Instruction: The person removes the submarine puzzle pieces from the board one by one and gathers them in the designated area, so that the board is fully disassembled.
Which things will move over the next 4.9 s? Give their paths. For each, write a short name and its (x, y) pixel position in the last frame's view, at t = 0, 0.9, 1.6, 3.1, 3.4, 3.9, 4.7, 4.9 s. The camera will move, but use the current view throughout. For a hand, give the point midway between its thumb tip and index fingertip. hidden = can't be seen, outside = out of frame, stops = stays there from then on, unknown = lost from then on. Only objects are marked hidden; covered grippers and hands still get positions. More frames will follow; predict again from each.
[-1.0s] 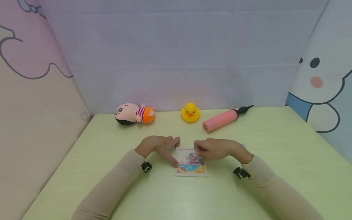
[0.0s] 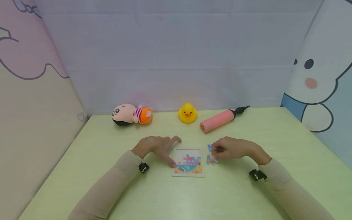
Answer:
right hand: (215, 158) (218, 157) (211, 157) (191, 162) (191, 161) (191, 161) stops

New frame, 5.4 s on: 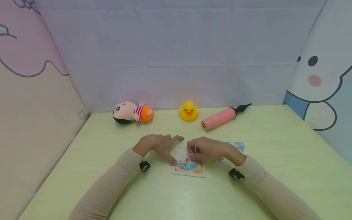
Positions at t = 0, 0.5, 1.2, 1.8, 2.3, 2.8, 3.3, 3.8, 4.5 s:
pink submarine center puzzle piece: (189, 157) (195, 154) (218, 153) (230, 157) stops
right hand: (191, 157) (194, 155) (216, 154) (226, 154) (227, 153) (228, 153) (222, 153) (211, 154) (198, 160)

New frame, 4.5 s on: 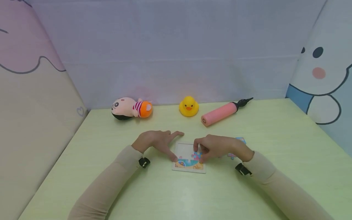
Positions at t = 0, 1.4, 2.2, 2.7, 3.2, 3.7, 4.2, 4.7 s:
blue and pink puzzle piece with straight right edge: (197, 156) (197, 156) (197, 155) (197, 152) (208, 144) (215, 144) (228, 147) (240, 148)
right hand: (198, 157) (197, 158) (197, 156) (195, 154) (206, 147) (213, 149) (226, 151) (238, 151)

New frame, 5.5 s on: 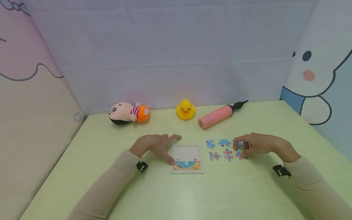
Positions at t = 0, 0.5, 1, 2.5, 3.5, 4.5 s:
orange and blue corner puzzle piece: (178, 166) (178, 166) (178, 166) (178, 166) (179, 164) (193, 159)
right hand: (237, 154) (235, 152) (225, 148) (185, 157) (180, 164) (193, 154)

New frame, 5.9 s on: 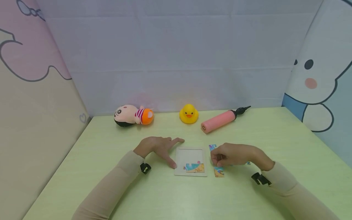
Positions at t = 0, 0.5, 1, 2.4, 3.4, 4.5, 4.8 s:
blue puzzle piece with yellow edge: (190, 167) (190, 167) (190, 167) (190, 168) (190, 168) (192, 166) (198, 167)
right hand: (217, 166) (215, 164) (203, 162) (189, 169) (190, 167) (191, 164) (196, 164)

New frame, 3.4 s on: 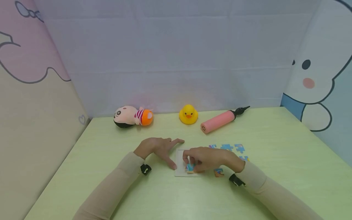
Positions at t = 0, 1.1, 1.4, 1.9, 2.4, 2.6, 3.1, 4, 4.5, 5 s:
blue puzzle piece with yellow edge: (190, 169) (193, 167) (199, 167) (219, 169) (232, 171) stops
right hand: (190, 167) (192, 164) (196, 164) (215, 166) (229, 167) (231, 168) (232, 168) (226, 165) (216, 165) (207, 165)

